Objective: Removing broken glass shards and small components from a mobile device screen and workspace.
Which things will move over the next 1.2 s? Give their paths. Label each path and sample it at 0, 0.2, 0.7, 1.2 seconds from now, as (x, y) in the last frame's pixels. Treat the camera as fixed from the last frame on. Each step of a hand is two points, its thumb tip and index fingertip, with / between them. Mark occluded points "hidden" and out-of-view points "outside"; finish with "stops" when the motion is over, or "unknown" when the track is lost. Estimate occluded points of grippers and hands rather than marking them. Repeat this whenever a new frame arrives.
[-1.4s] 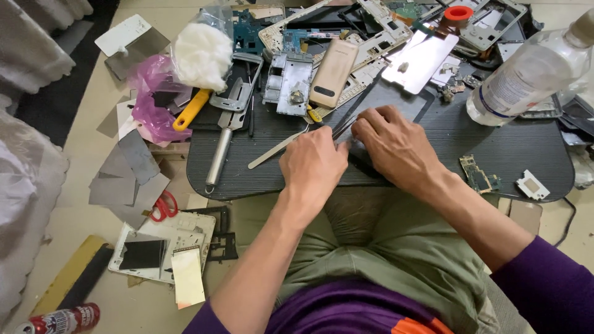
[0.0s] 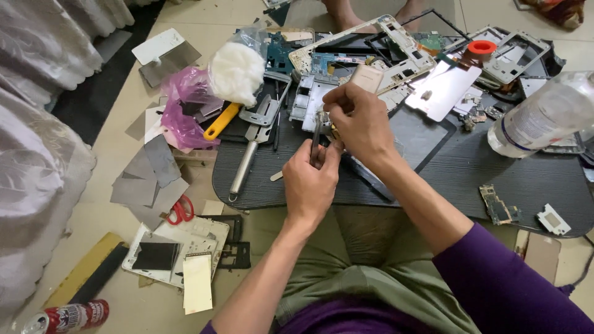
metal tweezers: (316, 143) (320, 141) (349, 176) (339, 164)
cracked black tablet screen: (405, 141) (405, 141) (422, 159) (432, 158)
left hand: (335, 145)/(329, 167) (340, 144)/(333, 167) (372, 189)/(362, 204) (373, 173)/(354, 177)
right hand: (334, 109)/(325, 102) (375, 112)/(369, 101) (389, 218)/(389, 179) (393, 213)/(407, 182)

